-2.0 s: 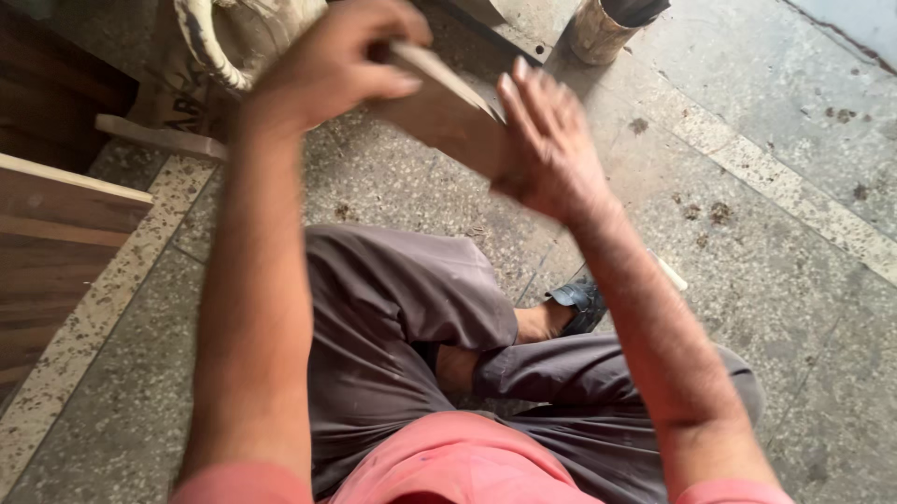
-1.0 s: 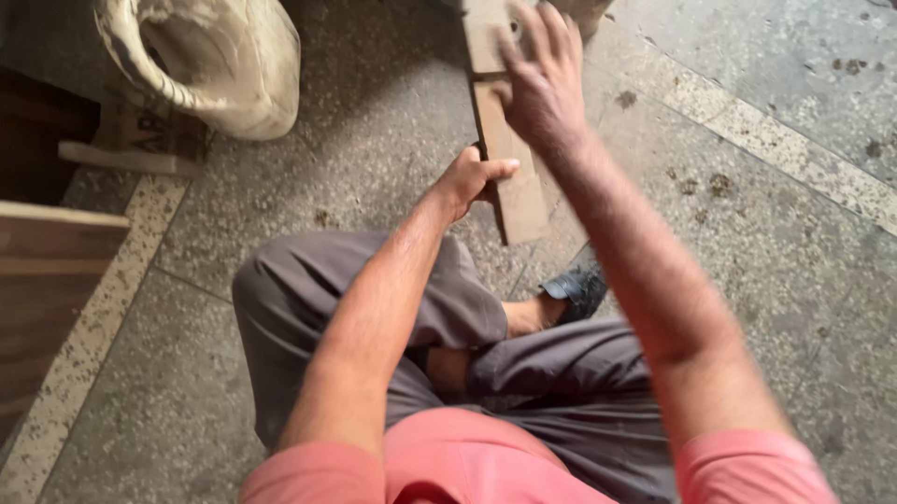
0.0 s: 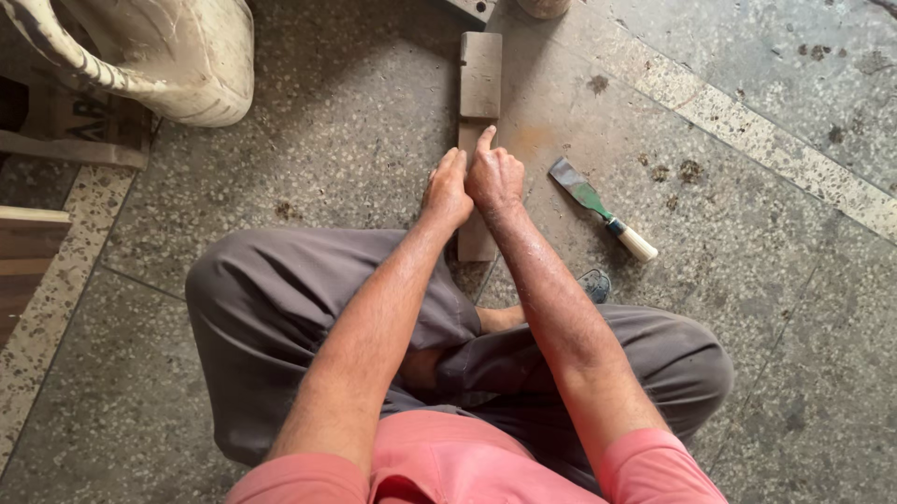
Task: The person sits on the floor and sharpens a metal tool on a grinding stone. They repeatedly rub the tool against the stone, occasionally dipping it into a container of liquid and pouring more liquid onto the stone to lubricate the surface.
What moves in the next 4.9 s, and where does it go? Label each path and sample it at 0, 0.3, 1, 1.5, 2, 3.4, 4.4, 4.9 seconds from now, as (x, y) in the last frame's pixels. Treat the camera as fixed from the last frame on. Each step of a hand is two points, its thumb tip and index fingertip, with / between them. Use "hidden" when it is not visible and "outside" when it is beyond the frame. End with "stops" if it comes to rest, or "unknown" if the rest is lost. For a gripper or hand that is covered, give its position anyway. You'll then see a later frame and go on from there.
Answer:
white plastic jug: (147, 49) (147, 49) (147, 49) (147, 49) (147, 49) (147, 49) (480, 81) (498, 18)
rusty tin can: (544, 7) (544, 7) (556, 23) (569, 86) stops
large grey rust-stained whetstone: hidden hidden (575, 17) (597, 63) (616, 87) (479, 154) stops
left hand: (462, 185)/(463, 147) (467, 188)/(464, 143) (479, 170)/(462, 128) (456, 172)/(447, 132) (478, 179)/(467, 150) (362, 116)/(373, 95) (524, 33)/(517, 5) (593, 21)/outside
right hand: (476, 159)/(501, 125) (478, 138)/(507, 106) (561, 66)/(566, 68) (601, 77)/(609, 34) (617, 113)/(644, 114) (584, 121)/(571, 127) (616, 64)/(595, 58) (582, 90)/(580, 61)

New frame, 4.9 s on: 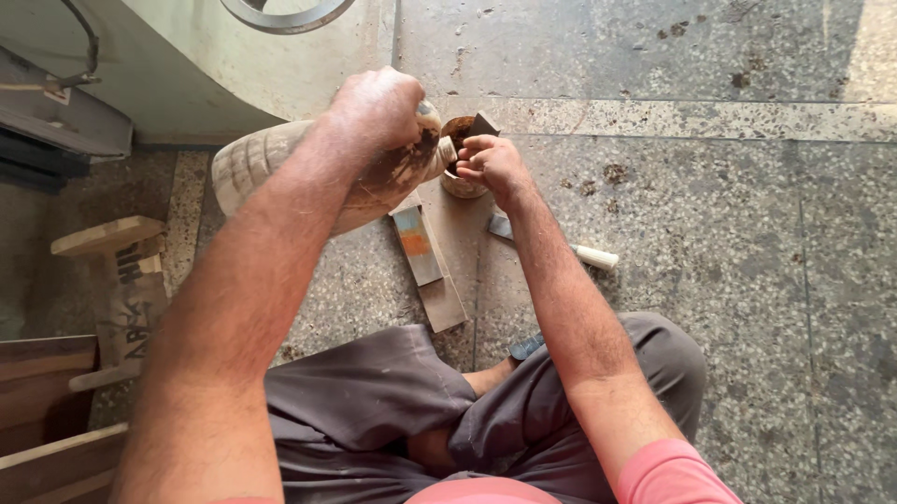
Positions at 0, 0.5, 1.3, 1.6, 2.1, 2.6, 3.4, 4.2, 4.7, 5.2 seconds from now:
white plastic jug: (336, 171) (307, 162) (299, 142) (303, 131) (290, 130) (315, 143) (274, 202) (207, 246) stops
left hand: (411, 132)/(407, 116) (412, 130)/(411, 115) (436, 130)/(417, 111) (424, 125)/(415, 106) (432, 132)/(427, 114) (429, 126)/(425, 108) (217, 177)/(200, 167) (178, 295)/(127, 285) (243, 316)/(207, 289) (272, 312)/(250, 287)
right hand: (470, 162)/(461, 143) (483, 166)/(471, 142) (466, 171)/(454, 156) (465, 168)/(453, 153) (465, 170)/(451, 151) (469, 174)/(455, 154) (517, 205)/(526, 191) (457, 146)/(449, 149) (402, 248)/(415, 201) (426, 214)/(429, 201)

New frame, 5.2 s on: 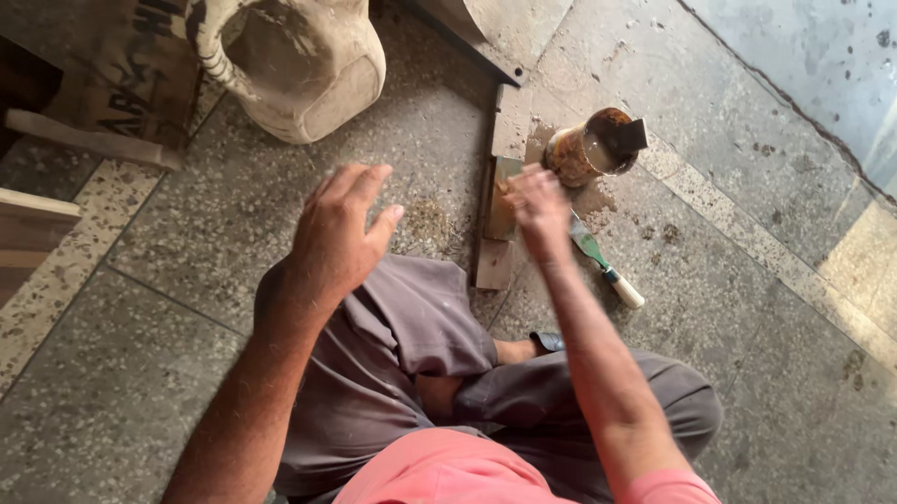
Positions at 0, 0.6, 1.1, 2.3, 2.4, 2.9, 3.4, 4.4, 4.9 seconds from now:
large grey rust-stained whetstone: (503, 199) (510, 190) (506, 196) (557, 253) (555, 264) (570, 280) (545, 269) (553, 278) (563, 268)
thin dark rubbing stone: (626, 137) (662, 158) (615, 214) (557, 294) (549, 307) (631, 228) (541, 330) (609, 274) (551, 325)
left hand: (407, 208)/(397, 166) (514, 221)/(479, 190) (516, 217)/(490, 189) (547, 251)/(586, 263) (548, 258)/(584, 267) (533, 257)/(567, 266) (540, 245)/(565, 273) (533, 256)/(566, 276) (546, 270)/(574, 278)
right hand: (527, 187)/(529, 175) (670, 163)/(678, 158) (642, 247)/(637, 225) (555, 297)/(580, 269) (551, 297)/(573, 279) (585, 271)/(610, 250) (561, 307)/(583, 286) (584, 272)/(611, 249) (563, 303)/(579, 283)

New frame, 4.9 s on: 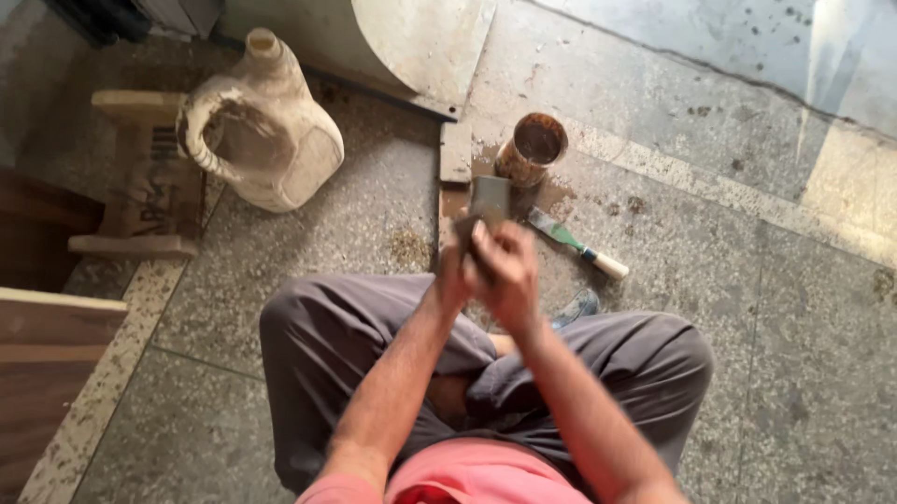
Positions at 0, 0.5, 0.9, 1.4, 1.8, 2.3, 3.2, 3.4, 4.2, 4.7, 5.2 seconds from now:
large grey rust-stained whetstone: (489, 214) (493, 234) (498, 230) (479, 214) (481, 206) (490, 231) (469, 214) (506, 210) (510, 240) (494, 232) (475, 211)
thin dark rubbing stone: (475, 248) (497, 149) (523, 159) (470, 249) (472, 244) (488, 164) (485, 165) (484, 212) (526, 163) (501, 183) (464, 255)
left hand: (474, 219)/(503, 221) (461, 213)/(491, 220) (469, 220)/(495, 226) (457, 211)/(487, 214) (461, 203)/(494, 201) (452, 215)/(484, 206) (453, 212)/(481, 203) (474, 219)/(498, 215) (472, 219)/(500, 218) (471, 218)/(501, 213) (464, 207)/(491, 213)
right hand: (482, 230)/(483, 204) (488, 199)/(498, 171) (504, 208)/(513, 181) (478, 231)/(486, 203) (481, 231)/(484, 202) (483, 197)/(497, 167) (480, 210)/(492, 179) (480, 224)/(493, 191) (505, 208)/(511, 203) (491, 214)/(503, 188) (470, 238)/(479, 211)

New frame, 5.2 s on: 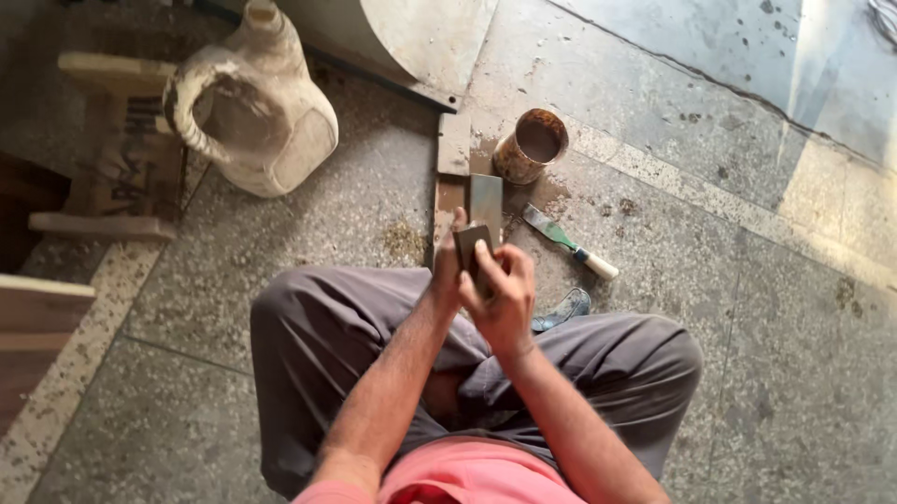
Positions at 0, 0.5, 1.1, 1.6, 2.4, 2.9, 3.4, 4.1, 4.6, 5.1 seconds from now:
large grey rust-stained whetstone: (485, 213) (499, 246) (474, 210) (507, 258) (521, 243) (506, 231) (492, 211) (491, 213) (533, 269) (535, 257)
thin dark rubbing stone: (475, 258) (500, 185) (483, 257) (517, 207) (536, 145) (523, 182) (496, 262) (499, 269) (548, 204) (553, 172)
left hand: (473, 208)/(501, 215) (477, 218)/(504, 210) (471, 206)/(502, 209) (480, 227)/(507, 226) (494, 224)/(523, 231) (484, 204)/(515, 214) (472, 211)/(500, 214) (487, 210)/(517, 215) (508, 234)/(532, 234) (504, 226)/(532, 227)
right hand: (482, 241)/(493, 214) (496, 207)/(509, 181) (487, 234)/(499, 206) (508, 223)/(523, 197) (518, 202)/(532, 175) (511, 213)/(526, 182) (504, 237)/(519, 213) (504, 247)/(516, 226) (533, 225)/(544, 212) (530, 213)/(546, 203)

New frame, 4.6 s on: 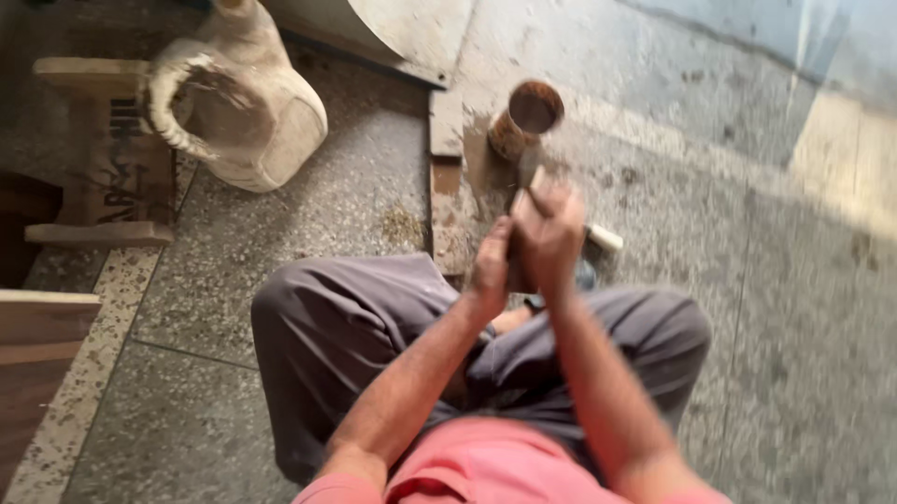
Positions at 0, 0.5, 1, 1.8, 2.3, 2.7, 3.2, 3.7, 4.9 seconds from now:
large grey rust-stained whetstone: (520, 249) (521, 237) (478, 201) (499, 213) (521, 246) (530, 241) (456, 188) (452, 184) (473, 201)
thin dark rubbing stone: (528, 182) (531, 147) (482, 249) (511, 230) (529, 148) (554, 138) (557, 117) (518, 107) (497, 199)
left hand: (491, 216)/(516, 214) (487, 208)/(515, 206) (475, 199)/(509, 201) (472, 207)/(499, 205) (487, 220)/(516, 217) (491, 209)/(517, 206) (428, 174)/(452, 167) (420, 177)/(444, 167) (456, 189)/(488, 192)
right hand: (514, 205)/(526, 190) (511, 193)/(527, 181) (490, 225)/(503, 196) (496, 209)/(506, 195) (513, 197)/(525, 182) (564, 153)/(564, 136) (549, 90)/(538, 95) (513, 101)/(521, 97) (483, 194)/(490, 165)

